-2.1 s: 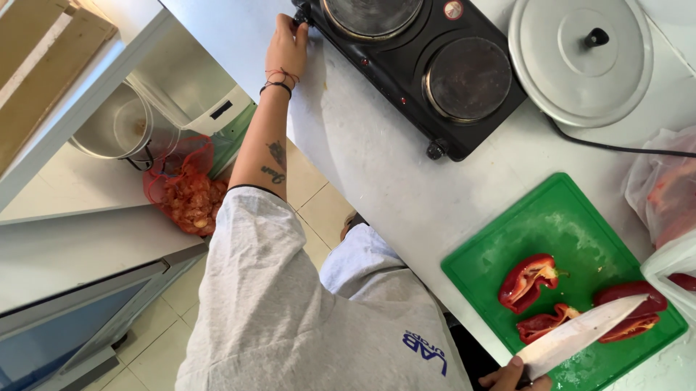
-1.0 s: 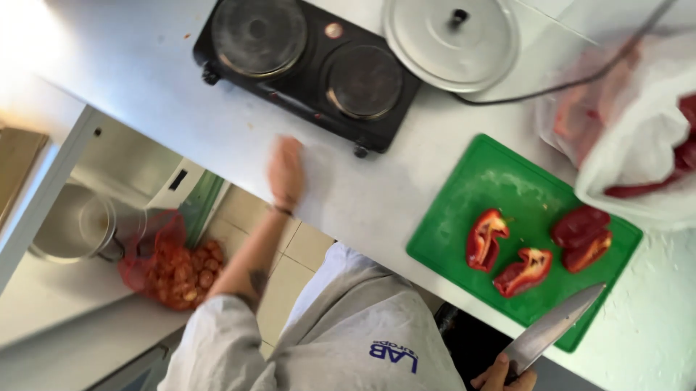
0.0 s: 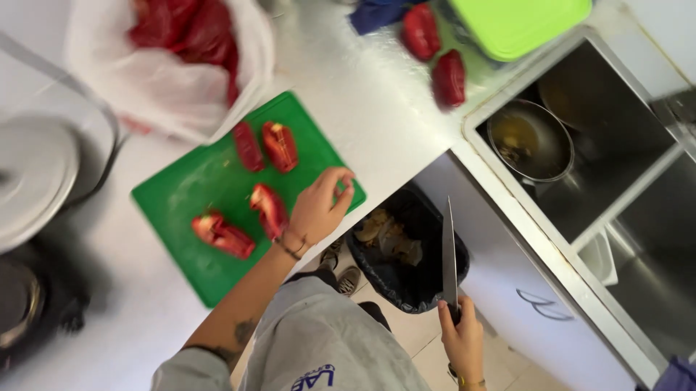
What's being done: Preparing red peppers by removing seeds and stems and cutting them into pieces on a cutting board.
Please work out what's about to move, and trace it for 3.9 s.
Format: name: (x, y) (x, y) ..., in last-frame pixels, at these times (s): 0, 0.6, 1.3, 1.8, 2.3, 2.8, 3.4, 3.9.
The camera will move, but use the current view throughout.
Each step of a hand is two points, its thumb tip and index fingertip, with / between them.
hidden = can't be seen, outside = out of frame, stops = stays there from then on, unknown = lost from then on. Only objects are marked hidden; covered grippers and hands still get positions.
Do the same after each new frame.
chef's knife with black handle: (450, 266) (475, 320) (347, 253) (255, 237) (226, 215) (221, 210) (226, 216) (258, 247)
dark red bell pepper: (449, 79) (454, 83) (145, 234) (193, 251) (229, 225) (232, 222) (231, 222) (212, 216)
red pepper half with green stem: (223, 235) (223, 235) (223, 235) (242, 210) (249, 191) stops
left hand: (351, 189)/(352, 179) (454, 92)/(438, 62) (106, 226)/(117, 215) (165, 243)/(157, 231) (211, 215)/(202, 202) (212, 210)/(206, 200) (205, 217)/(202, 207) (187, 212)/(185, 199)
right hand: (442, 304)/(449, 310) (449, 344)/(452, 351) (361, 295)/(371, 296) (275, 269)/(282, 262) (244, 259)/(254, 256) (244, 254)/(255, 250) (243, 257)/(255, 253) (280, 292)/(289, 286)

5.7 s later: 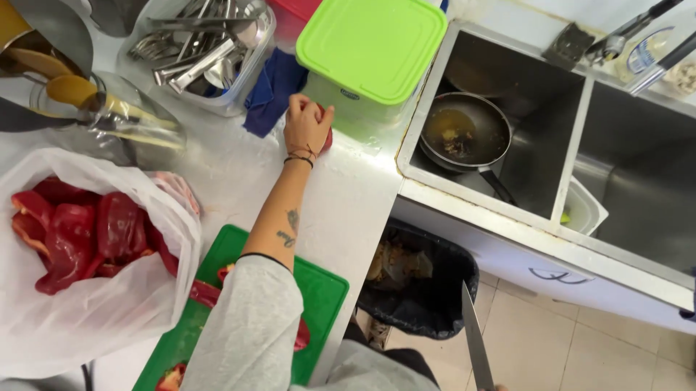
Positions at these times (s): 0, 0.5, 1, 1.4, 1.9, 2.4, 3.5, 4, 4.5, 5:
chef's knife with black handle: hidden (485, 325) (432, 323) outside (229, 357) (192, 387) outside outside outside outside
dark red bell pepper: (172, 378) (172, 378) (172, 378) (172, 378) (209, 333) stops
bright red bell pepper: (321, 130) (318, 195) outside outside outside outside outside outside stops
red pepper half: outside outside outside outside (244, 350) (251, 342) stops
red pepper half with green stem: (227, 355) (227, 355) (227, 355) (227, 355) (248, 327) (260, 312) stops
wide red pepper half: (301, 335) (301, 335) (301, 335) (301, 335) (285, 304) (291, 299) stops
left hand: (331, 114)/(318, 118) (328, 209)/(320, 171) outside/(204, 379) outside outside outside outside outside outside outside

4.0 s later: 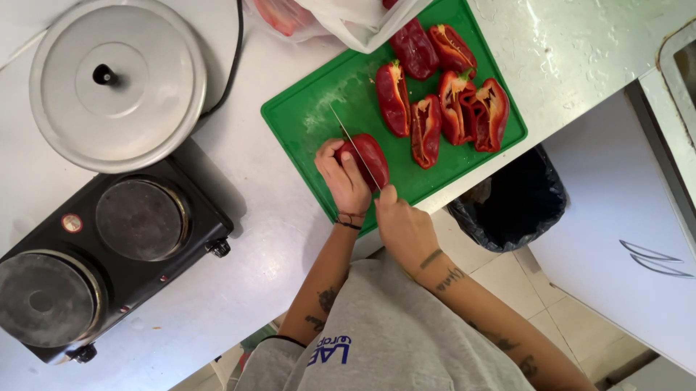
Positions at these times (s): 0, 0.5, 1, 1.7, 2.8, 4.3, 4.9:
chef's knife with black handle: (359, 154) (368, 175) (379, 187) (529, 55) stops
bright red bell pepper: (364, 162) (366, 163) (352, 160) (344, 186) (475, 243) (602, 249) (619, 229)
left hand: (341, 154)/(341, 143) (344, 153)/(344, 143) (335, 151)/(335, 142) (341, 182)/(329, 150) (476, 257)/(507, 225) (607, 241)/(623, 220) (649, 226)/(647, 201)
right hand: (377, 206)/(388, 207) (388, 223)/(397, 225) (404, 244)/(415, 239) (536, 114)/(549, 87) (478, 242)/(500, 237) outside (629, 241)/(628, 232)

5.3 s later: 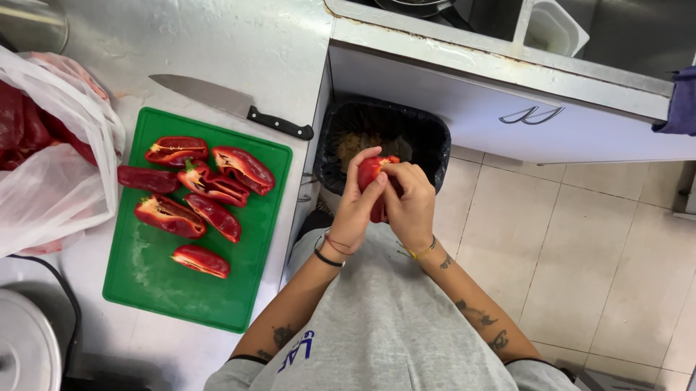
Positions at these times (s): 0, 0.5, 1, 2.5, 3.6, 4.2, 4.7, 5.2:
bright red bell pepper: (376, 182) (341, 166) (371, 196) outside outside hidden hidden hidden
white plastic bag of peppers: (54, 147) (54, 147) (54, 147) (54, 147) outside outside (10, 148) (10, 148)
left hand: (382, 175)/(377, 150) (330, 143)/(331, 125) (374, 169)/(378, 150) outside outside outside (88, 278)/(73, 266) (191, 265)/(177, 258)
right hand: (379, 174)/(379, 166) (420, 188)/(411, 179) (383, 172)/(385, 163) (384, 207)/(381, 188) (153, 153)/(119, 121) outside (251, 122)/(214, 113) (418, 230)/(378, 188)

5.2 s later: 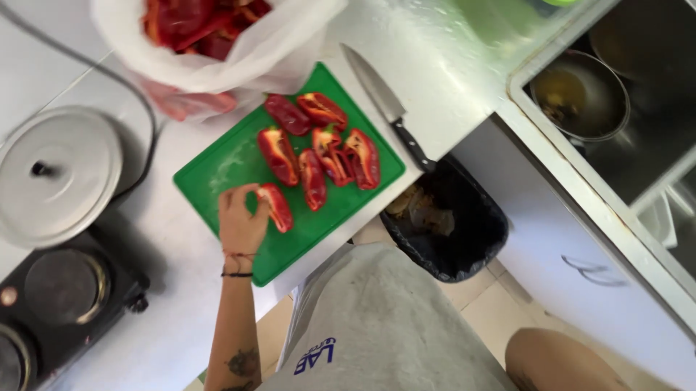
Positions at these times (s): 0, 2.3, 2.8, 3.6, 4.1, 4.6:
bright red pepper half: (275, 206) (270, 207) (453, 228) (464, 257) (456, 270) (453, 262)
left hand: (265, 202)/(259, 188) (289, 202)/(253, 186) (466, 231)/(452, 183) (477, 252)/(488, 237) (474, 261)/(487, 249) (463, 245)/(479, 237)
right hand: (588, 313)/(569, 260) outside (453, 256)/(481, 222) (473, 251)/(478, 247) (480, 263)/(478, 260) (526, 256)/(512, 249)

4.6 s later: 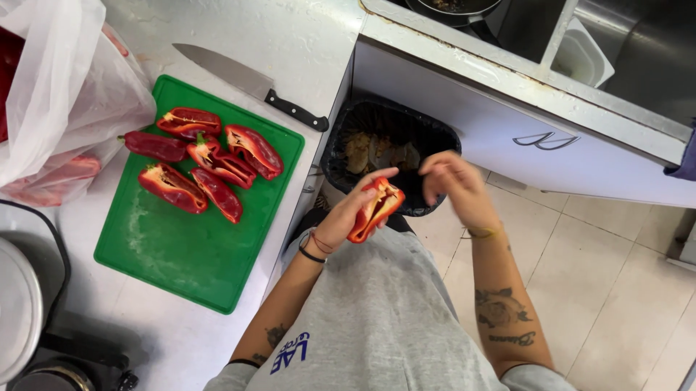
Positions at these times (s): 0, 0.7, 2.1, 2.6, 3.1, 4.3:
dark red bell pepper: (173, 188) (173, 188) (173, 188) (173, 188) (173, 188) (296, 176)
bright red pepper half: (375, 210) (381, 188) (412, 156) (468, 140) (303, 143) hidden
left hand: (372, 190)/(391, 172) (384, 184)/(390, 151) (385, 131)/(411, 130) (376, 162)/(377, 159) (275, 231)/(273, 212) (286, 168)/(271, 130)
right hand: (440, 169)/(425, 168) (384, 181)/(384, 175) (441, 166)/(445, 144) (466, 154)/(481, 135) (319, 126)/(324, 135) (295, 169)/(289, 126)

